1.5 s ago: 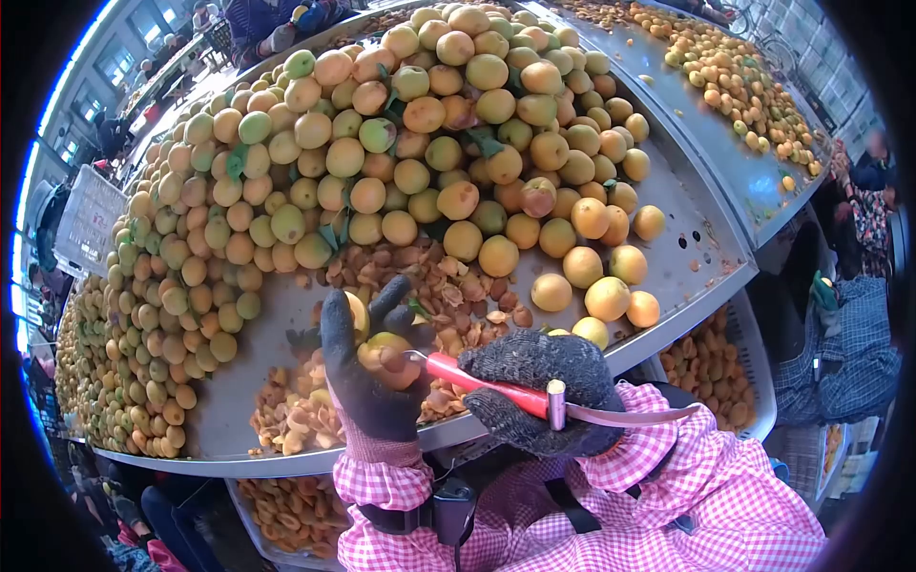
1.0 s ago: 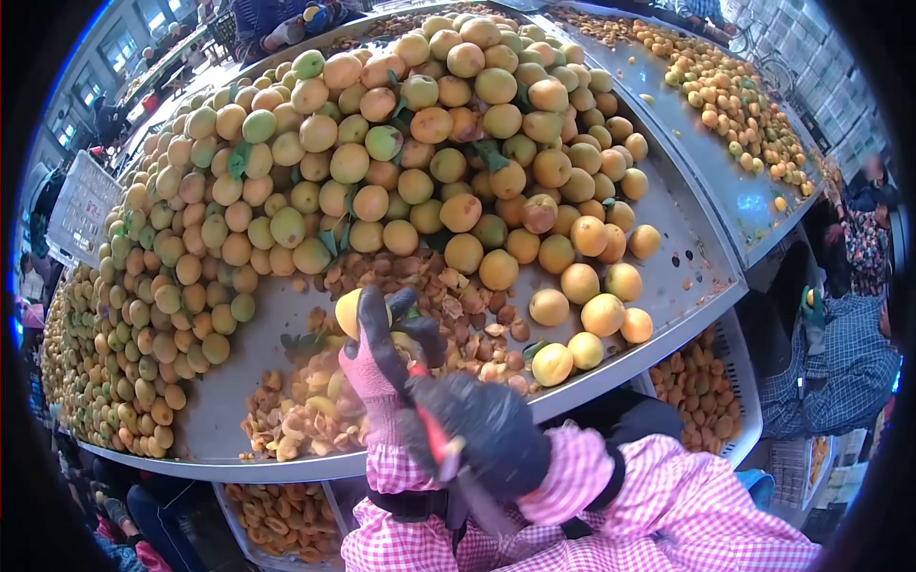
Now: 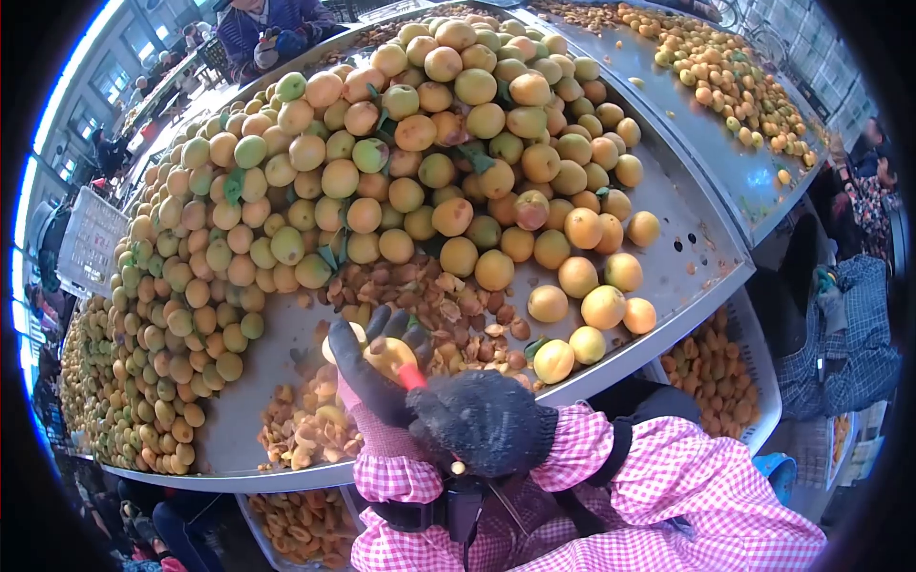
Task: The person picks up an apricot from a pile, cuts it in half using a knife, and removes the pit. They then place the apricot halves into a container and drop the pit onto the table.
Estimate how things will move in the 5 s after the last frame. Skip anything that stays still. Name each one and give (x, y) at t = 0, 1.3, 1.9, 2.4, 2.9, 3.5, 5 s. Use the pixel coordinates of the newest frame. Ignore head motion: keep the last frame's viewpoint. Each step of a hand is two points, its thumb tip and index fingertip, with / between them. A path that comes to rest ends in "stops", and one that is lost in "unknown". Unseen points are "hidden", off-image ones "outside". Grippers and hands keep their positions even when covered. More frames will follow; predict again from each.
red-handled knife: (426, 400) (693, 252) (678, 232) (488, 362) (396, 381) (352, 369) (440, 369)
apricot: (458, 256) (458, 256) (454, 283) (423, 347) (366, 370) (322, 381) (384, 370)
left hand: (334, 325)/(372, 312) (374, 359)/(339, 323) (468, 296)/(424, 263) (452, 336)/(417, 298) (331, 344)/(364, 325) (309, 358)/(276, 330) (352, 354)/(387, 327)
right hand: (434, 434)/(409, 406) (694, 231)/(664, 241) (663, 253)/(666, 250) (496, 398)/(491, 364) (382, 409)/(418, 387) (362, 426)/(358, 394) (448, 402)/(429, 384)

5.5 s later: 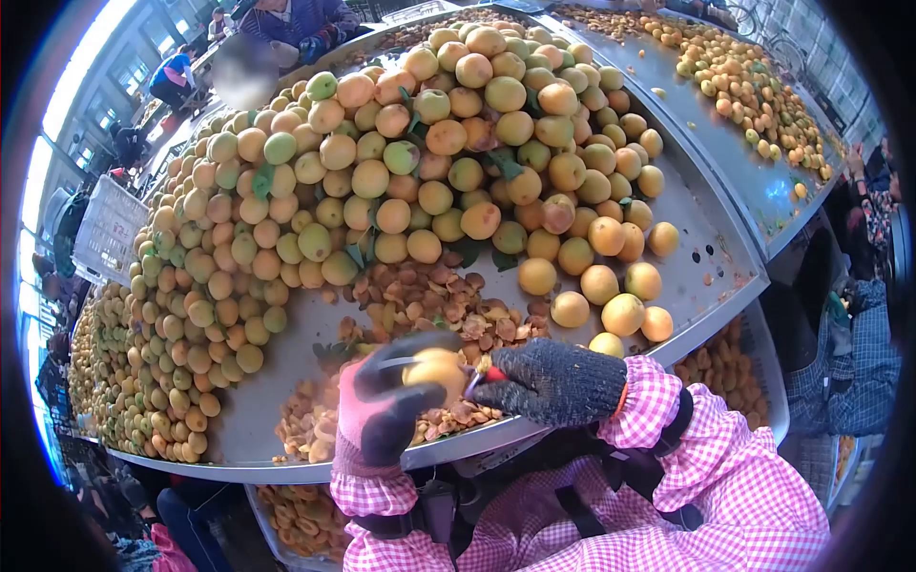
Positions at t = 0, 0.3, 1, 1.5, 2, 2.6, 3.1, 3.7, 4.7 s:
red-handled knife: (482, 373) (488, 370) (446, 372) (453, 383) (447, 351) (417, 345) (378, 344) (411, 328) (414, 351)
apricot: (435, 375) (430, 368) (399, 366) (409, 383) (409, 341) (377, 340) (355, 339) (349, 352) (359, 346)
left hand: (437, 388)/(436, 341) (437, 377)/(422, 336) (425, 350)/(413, 342) (436, 367)/(434, 354) (368, 350)/(399, 309) (373, 339)/(399, 328) (361, 341)/(380, 317) (338, 365)/(341, 327) (325, 354)/(367, 300)
right hand: (478, 396)/(494, 387) (490, 395)/(511, 376) (455, 400)/(456, 370) (461, 407)/(471, 378) (444, 388)/(469, 364) (440, 389)/(450, 367) (393, 387)/(398, 370) (434, 371)/(429, 357) (406, 391)/(409, 371)

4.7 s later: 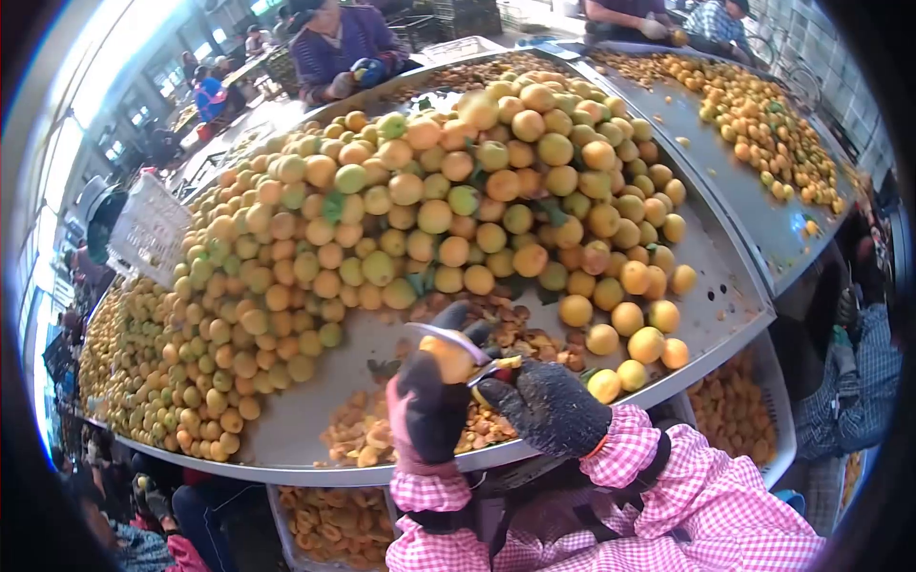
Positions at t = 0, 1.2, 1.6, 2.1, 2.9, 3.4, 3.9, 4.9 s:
red-handled knife: (490, 363) (520, 363) (468, 387) (490, 358) (497, 379) (508, 374) (481, 357) (424, 371)
apricot: (447, 357) (462, 388) (426, 392) (461, 352) (467, 388) (463, 379) (457, 367) (420, 383)
left hand: (427, 361)/(448, 322) (474, 393)/(450, 374) (425, 392)/(395, 348) (465, 348)/(449, 318) (495, 378)/(463, 352) (480, 389)/(434, 336) (472, 360)/(444, 351) (425, 376)/(405, 381)
right hand: (484, 395)/(482, 380) (482, 378)/(475, 359) (484, 413)/(482, 402) (487, 385)/(512, 371) (501, 406)/(492, 396) (508, 393)/(520, 375) (500, 383)/(499, 377) (446, 412)/(444, 391)

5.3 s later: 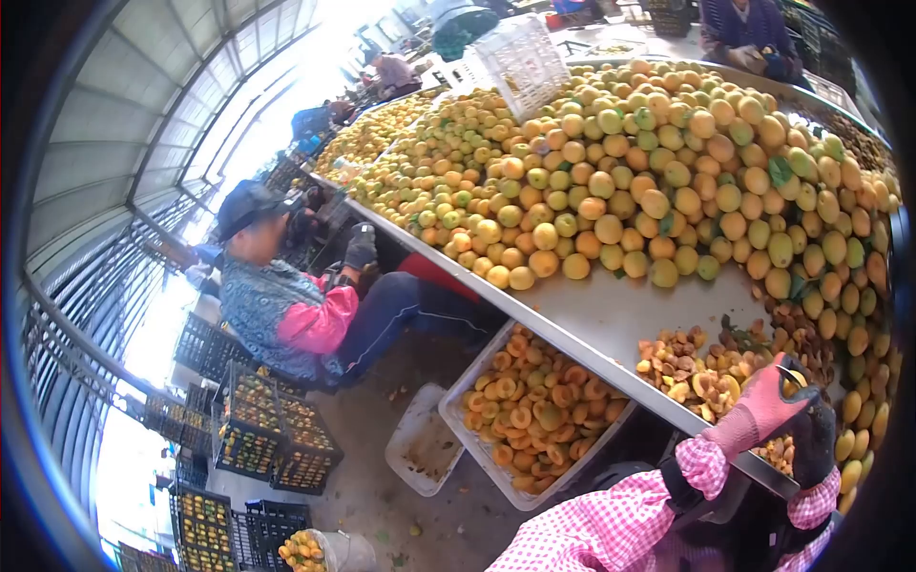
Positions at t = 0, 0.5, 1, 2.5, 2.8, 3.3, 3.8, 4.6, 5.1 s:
red-handled knife: (804, 386) (815, 391) (832, 394) (842, 420) (826, 411) (826, 416) (829, 426) hidden hidden
apricot: (792, 383) (801, 371) (815, 368) (840, 392) (841, 390) (822, 400) (830, 397) (834, 400) (826, 408)
left hand: (804, 394)/(794, 372) (805, 388)/(803, 344) (820, 358)/(812, 342) (848, 396)/(836, 370) (852, 384)/(844, 375) (836, 398)/(830, 387) (825, 406)/(831, 382) (839, 405)/(847, 338) (837, 400)/(839, 357)
right hand: (787, 416)/(796, 385) (804, 414)/(812, 406) (826, 408)/(832, 403) (826, 443)/(836, 428) (817, 432)/(828, 422) (817, 440)/(816, 415) (821, 440)/(823, 434) unknown

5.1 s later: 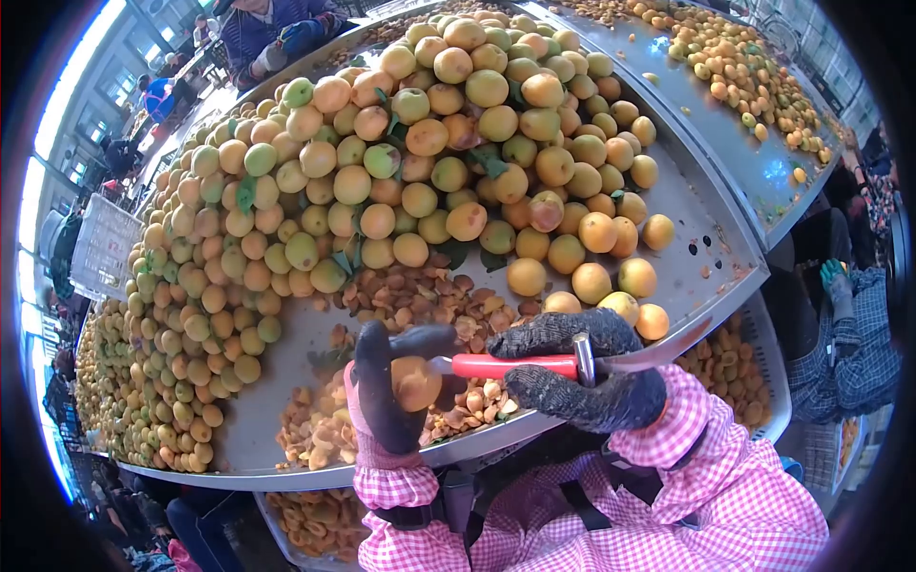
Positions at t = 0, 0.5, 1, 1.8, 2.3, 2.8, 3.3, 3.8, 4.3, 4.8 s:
red-handled knife: (570, 366) (550, 349) (534, 351) (475, 397) (504, 321) (500, 380) (450, 430) (458, 428) (621, 297) (669, 277)
apricot: (414, 382) (424, 393) (423, 385) (412, 383) (427, 390) (399, 374) (402, 365) (399, 363) (392, 428) (386, 518)
apricot half: hidden hidden hidden hidden hidden hidden (516, 356) (516, 356) (531, 361) (422, 552)
left hand: (421, 362)/(387, 315) (452, 379)/(432, 328) (449, 369)/(425, 322) (430, 358)/(411, 331) (448, 380)/(428, 333) (439, 370)/(374, 317) (380, 332)/(395, 324) (365, 335)/(385, 321) (526, 387)/(494, 343) (356, 559)/(396, 457)
right hand: (514, 387)/(501, 348) (501, 366)/(491, 355) (477, 369)/(469, 354) (430, 408)/(423, 386) (466, 336)/(462, 351) (442, 403)/(427, 378) (425, 419)/(417, 383) (443, 414)/(430, 378) (583, 299)/(597, 286) (638, 295)/(632, 271)

